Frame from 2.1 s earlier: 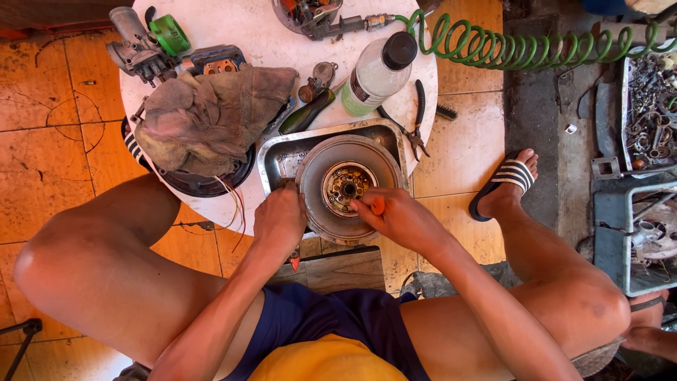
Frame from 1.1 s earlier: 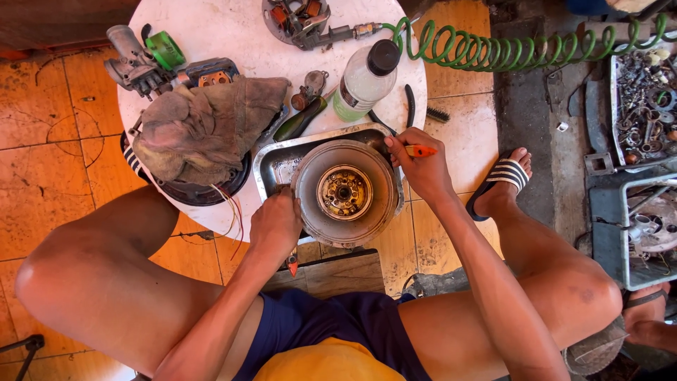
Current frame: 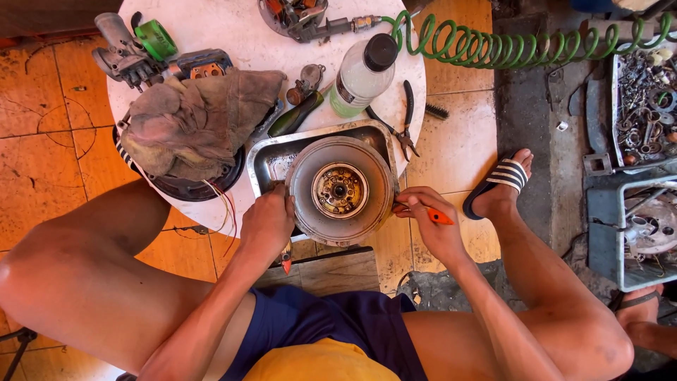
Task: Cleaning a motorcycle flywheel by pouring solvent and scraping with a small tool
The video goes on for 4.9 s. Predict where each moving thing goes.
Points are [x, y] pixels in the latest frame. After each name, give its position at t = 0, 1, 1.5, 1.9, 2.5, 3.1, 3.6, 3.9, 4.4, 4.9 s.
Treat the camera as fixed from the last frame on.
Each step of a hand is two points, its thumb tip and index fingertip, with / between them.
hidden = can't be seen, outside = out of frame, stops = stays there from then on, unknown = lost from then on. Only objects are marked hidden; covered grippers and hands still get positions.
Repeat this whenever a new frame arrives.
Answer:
small orange-handled brush: [426, 213] [371, 209] [372, 201] [380, 197] [383, 217] [363, 233] [422, 193] [425, 171] [433, 188] [440, 198]
right hand: [414, 195]/[401, 199] [349, 197]/[372, 222] [353, 189]/[380, 215] [359, 191]/[386, 212] [353, 210]/[368, 228] [333, 235]/[341, 242] [387, 180]/[400, 201] [402, 153]/[404, 169] [408, 175]/[409, 194] [422, 177]/[413, 195]

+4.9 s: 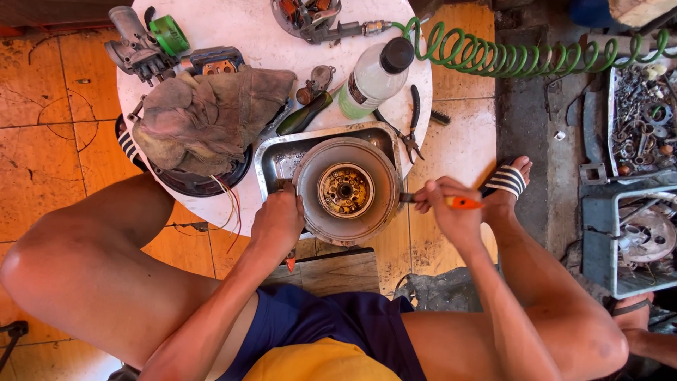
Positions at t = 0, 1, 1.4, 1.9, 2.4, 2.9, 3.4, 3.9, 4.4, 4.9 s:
small orange-handled brush: [444, 201] [359, 192] [357, 190] [356, 188] [354, 187] [355, 191] [387, 171] [363, 196] [384, 180] [372, 186]
right hand: [427, 181]/[417, 198] [330, 186]/[337, 198] [327, 185]/[339, 201] [327, 182]/[348, 199] [323, 182]/[341, 200] [329, 182]/[341, 201] [364, 151]/[361, 182] [339, 180]/[349, 201] [362, 159]/[359, 191] [347, 168]/[366, 197]

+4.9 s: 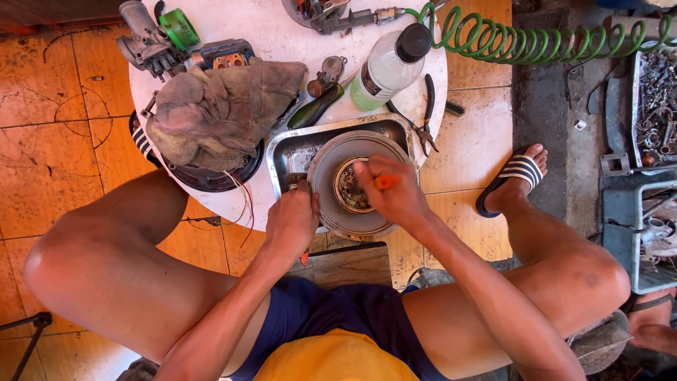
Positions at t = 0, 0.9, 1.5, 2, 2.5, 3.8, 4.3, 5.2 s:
small orange-handled brush: [382, 182] [369, 194] [380, 190] [389, 178] [396, 168] [393, 169] [384, 176] [376, 173]
right hand: [356, 164]/[375, 193] [345, 187]/[368, 203] [358, 181]/[381, 198] [365, 167]/[387, 185] [373, 150]/[390, 176] [367, 160]/[386, 182] [359, 165]/[369, 180] [356, 167]/[376, 178]

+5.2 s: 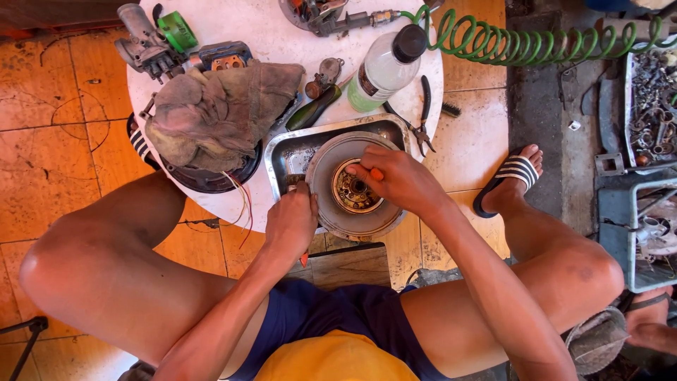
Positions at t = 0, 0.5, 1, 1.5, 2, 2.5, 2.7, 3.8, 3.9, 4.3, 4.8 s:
small orange-handled brush: [374, 174] [373, 178] [376, 164] [416, 147] [386, 184] [381, 171] [395, 169] [406, 197] [408, 205] [412, 198] [405, 215]
right hand: [354, 168]/[374, 179] [350, 170]/[372, 183] [356, 151]/[377, 175] [388, 129]/[398, 162] [364, 177]/[376, 184] [360, 158]/[382, 180] [368, 153]/[390, 178] [379, 182]/[386, 195] [381, 191]/[384, 199] [392, 182]/[388, 196] [379, 196]/[380, 203]

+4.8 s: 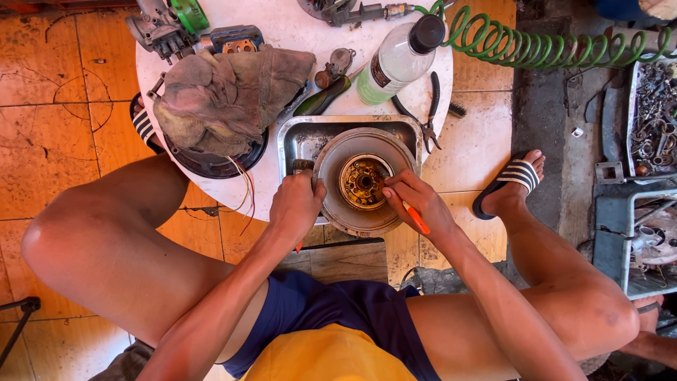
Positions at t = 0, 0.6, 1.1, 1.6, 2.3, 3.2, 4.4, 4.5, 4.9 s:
small orange-handled brush: [409, 210] [415, 204] [416, 185] [453, 156] [425, 169] [368, 185] [486, 130] [471, 126] [440, 108]
left hand: [321, 185]/[315, 190] [321, 186]/[316, 190] [319, 185]/[315, 188] [318, 184]/[312, 181] [316, 184]/[309, 178] [314, 181]/[314, 176] [336, 126]/[325, 94] [362, 126]/[344, 57] [413, 91]/[421, 10]
right hand: [385, 190]/[385, 197] [393, 182]/[394, 198] [394, 163]/[397, 190] [443, 129]/[433, 159] [398, 145]/[392, 168] [340, 175]/[350, 200] [491, 107]/[456, 110] [458, 99]/[445, 95] [427, 89]/[419, 66]

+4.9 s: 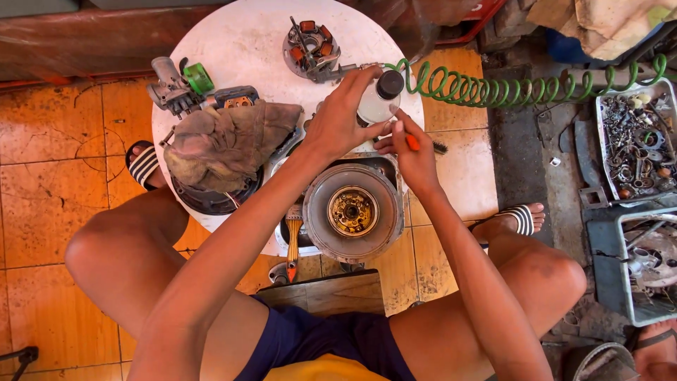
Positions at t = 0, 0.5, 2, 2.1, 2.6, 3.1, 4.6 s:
small orange-handled brush: [410, 141] hidden [399, 211] [414, 191] [393, 253] [383, 244] [397, 228]
plastic solvent bottle with black cap: [377, 103] [412, 101] [371, 179] [352, 176] [305, 183] [315, 185] [346, 184]
left hand: [384, 128]/[381, 68] [430, 129]/[389, 75] [370, 227]/[363, 169] [362, 225]/[350, 165] [329, 228]/[317, 181] [333, 229]/[325, 187] [356, 232]/[352, 182]
right hand: [396, 126]/[389, 108] [455, 97]/[415, 77] [371, 218]/[380, 167] [403, 191]/[397, 141] [382, 248]/[374, 254] [365, 234]/[373, 247] [378, 214]/[379, 236]

